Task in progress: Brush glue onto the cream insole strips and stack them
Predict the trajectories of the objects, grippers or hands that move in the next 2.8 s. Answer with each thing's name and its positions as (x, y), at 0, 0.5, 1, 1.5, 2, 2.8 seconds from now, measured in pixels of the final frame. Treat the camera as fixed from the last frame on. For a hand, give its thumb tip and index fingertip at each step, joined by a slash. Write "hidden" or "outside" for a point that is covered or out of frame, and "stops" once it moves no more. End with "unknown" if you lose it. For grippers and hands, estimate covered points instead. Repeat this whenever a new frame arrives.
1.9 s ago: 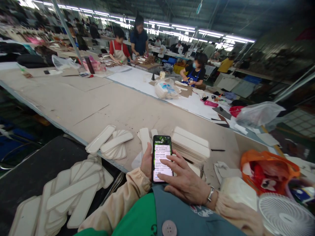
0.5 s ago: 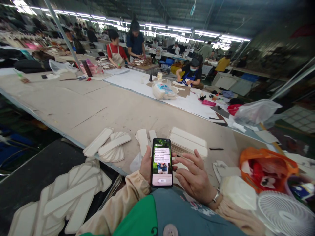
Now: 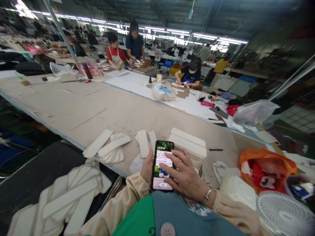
black smartphone: (163, 166) (163, 165) (165, 167) (163, 163) (161, 161) (167, 160)
right hand: (166, 178)/(161, 167) (179, 168)/(177, 168) (165, 169)/(161, 157) (184, 165)/(180, 159) (175, 168)/(166, 172) (173, 186)/(169, 169)

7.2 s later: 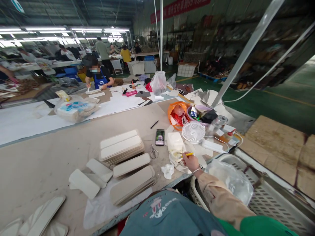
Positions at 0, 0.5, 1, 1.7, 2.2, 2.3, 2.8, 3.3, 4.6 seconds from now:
yellow-handled glue brush: (187, 155) (187, 157) (188, 156) (142, 176) (121, 185) (119, 186) (125, 183) (151, 169) (130, 185)
right hand: (182, 153)/(182, 156) (181, 156)/(181, 157) (182, 155)/(183, 154) (138, 177)/(138, 178) (117, 186)/(118, 188) (116, 187)/(116, 189) (124, 182)/(124, 184) (147, 169)/(147, 170) (126, 187)/(126, 188)

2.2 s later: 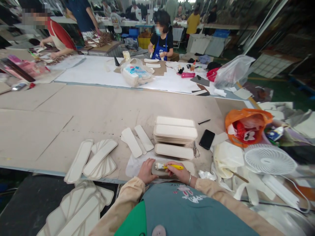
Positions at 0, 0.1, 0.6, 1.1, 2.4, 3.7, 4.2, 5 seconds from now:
yellow-handled glue brush: (170, 167) (168, 166) (172, 166) (201, 170) (176, 170) (206, 172) (223, 177) (218, 176)
left hand: (157, 178)/(156, 160) (156, 178)/(155, 161) (157, 177)/(156, 161) (156, 175)/(156, 161) (157, 175)/(156, 161) (156, 175)/(157, 161) (145, 157)/(141, 149) (136, 151)/(137, 150)
right hand: (168, 166)/(165, 166) (166, 166)/(163, 166) (172, 165)/(169, 166) (197, 167)/(194, 167) (173, 170)/(170, 170) (203, 170)/(200, 169) (219, 172)/(216, 169) (213, 173)/(211, 169)

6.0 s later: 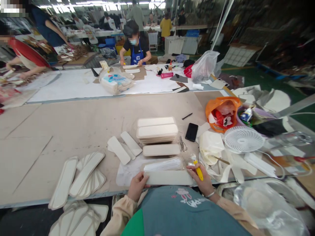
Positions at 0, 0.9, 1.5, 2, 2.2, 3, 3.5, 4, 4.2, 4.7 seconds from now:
yellow-handled glue brush: (197, 168) (185, 157) (186, 158) (186, 159) (185, 159) (186, 161) (192, 160) (190, 161) (188, 161) (187, 161)
cream insole strip: (169, 178) (161, 165) (160, 166) (161, 167) (160, 167) (163, 166) stops
left hand: (149, 175)/(148, 176) (145, 172)/(141, 169) (145, 172)/(142, 169) (146, 171)/(142, 169) (146, 171)/(142, 169) (149, 169)/(148, 167) (151, 169)/(149, 166) (149, 169)/(146, 164) stops
right hand: (190, 170)/(195, 169) (176, 158)/(182, 158) (178, 160)/(182, 159) (179, 162)/(182, 160) (179, 163)/(182, 160) (180, 164)/(184, 161) (184, 163)/(189, 161) (182, 162)/(187, 161) (182, 162)/(186, 160) (181, 163)/(183, 161)

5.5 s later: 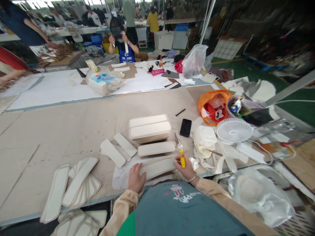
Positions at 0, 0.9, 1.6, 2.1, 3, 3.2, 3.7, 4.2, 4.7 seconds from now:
yellow-handled glue brush: (182, 157) (195, 160) (194, 161) (193, 161) (192, 159) (190, 160) (191, 163) (190, 162) (187, 161)
cream insole strip: (158, 167) (169, 164) (163, 159) (161, 160) (155, 161) stops
beige oblong backing piece: (158, 168) (169, 165) (163, 160) (161, 161) (155, 162) stops
left hand: (143, 172)/(142, 163) (153, 169)/(159, 167) (146, 168)/(146, 165) (146, 167)/(145, 167) (148, 166)/(146, 163) (148, 167)/(146, 165) (147, 168)/(145, 167) (145, 168)/(144, 166) (144, 167)/(144, 164)
right hand: (175, 162)/(179, 158) (186, 168)/(194, 159) (185, 167)/(191, 159) (183, 165)/(189, 158) (182, 164)/(188, 159) (182, 165)/(187, 160) (181, 167)/(187, 161) (180, 167)/(186, 162) (178, 166)/(184, 160)

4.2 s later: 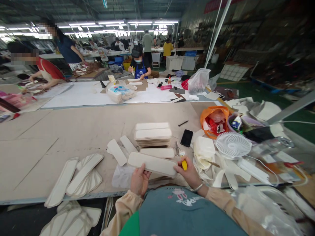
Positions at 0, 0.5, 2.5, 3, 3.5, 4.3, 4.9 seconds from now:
yellow-handled glue brush: (184, 163) (183, 163) hidden hidden hidden (150, 169) (160, 166)
cream insole strip: (153, 165) (153, 164) hidden hidden (84, 174) stops
beige oblong backing piece: (153, 165) (153, 165) hidden hidden (84, 174) stops

